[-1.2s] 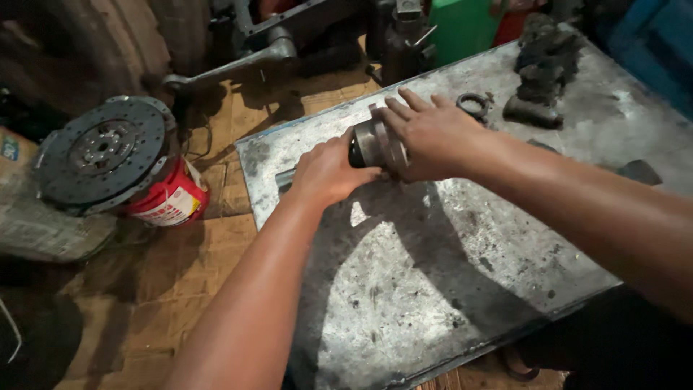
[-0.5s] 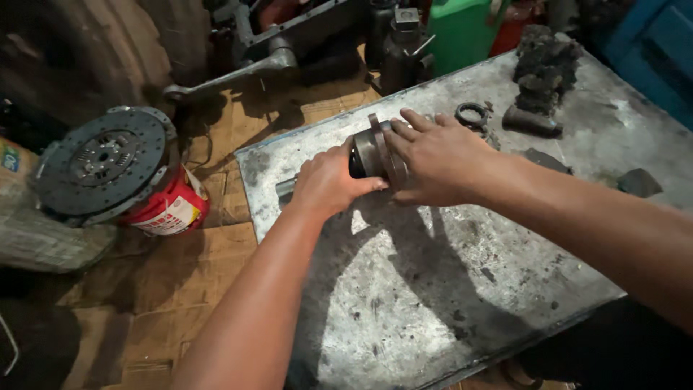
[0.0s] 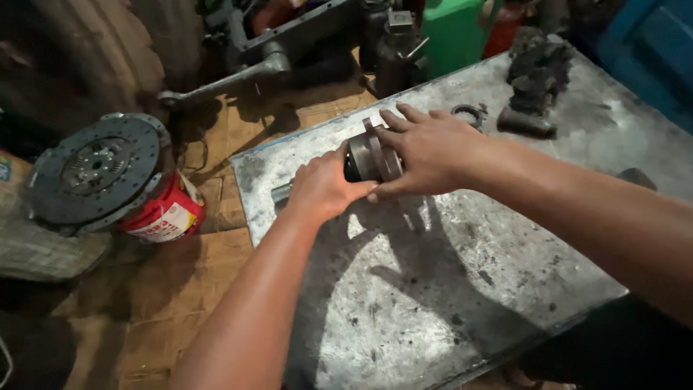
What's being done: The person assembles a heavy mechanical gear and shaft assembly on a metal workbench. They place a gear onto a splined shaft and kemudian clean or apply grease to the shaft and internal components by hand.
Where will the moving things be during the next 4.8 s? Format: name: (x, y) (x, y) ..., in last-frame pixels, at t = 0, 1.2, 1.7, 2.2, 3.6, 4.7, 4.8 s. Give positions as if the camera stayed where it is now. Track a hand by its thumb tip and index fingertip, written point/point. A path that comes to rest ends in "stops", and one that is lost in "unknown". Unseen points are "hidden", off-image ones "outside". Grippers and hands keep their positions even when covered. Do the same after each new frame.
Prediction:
right hand: (374, 199)/(374, 120) (368, 192)/(378, 118) (371, 196)/(380, 126) (370, 193)/(378, 120) (390, 196)/(382, 122) (387, 184)/(376, 115) (387, 180)/(380, 117)

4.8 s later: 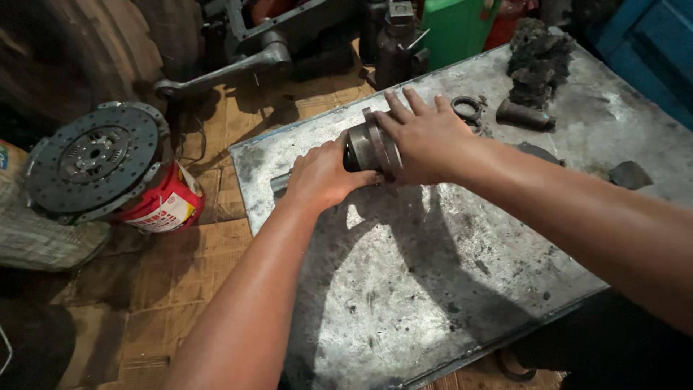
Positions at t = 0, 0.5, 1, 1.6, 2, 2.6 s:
left hand: (379, 183)/(350, 138) (379, 183)/(352, 140) (380, 184)/(352, 142) (378, 183)/(351, 140) (377, 192)/(339, 114) (374, 193)/(351, 121)
right hand: (386, 172)/(379, 108) (387, 163)/(386, 114) (386, 183)/(373, 107) (390, 180)/(379, 113) (397, 179)/(378, 103) (409, 176)/(379, 110)

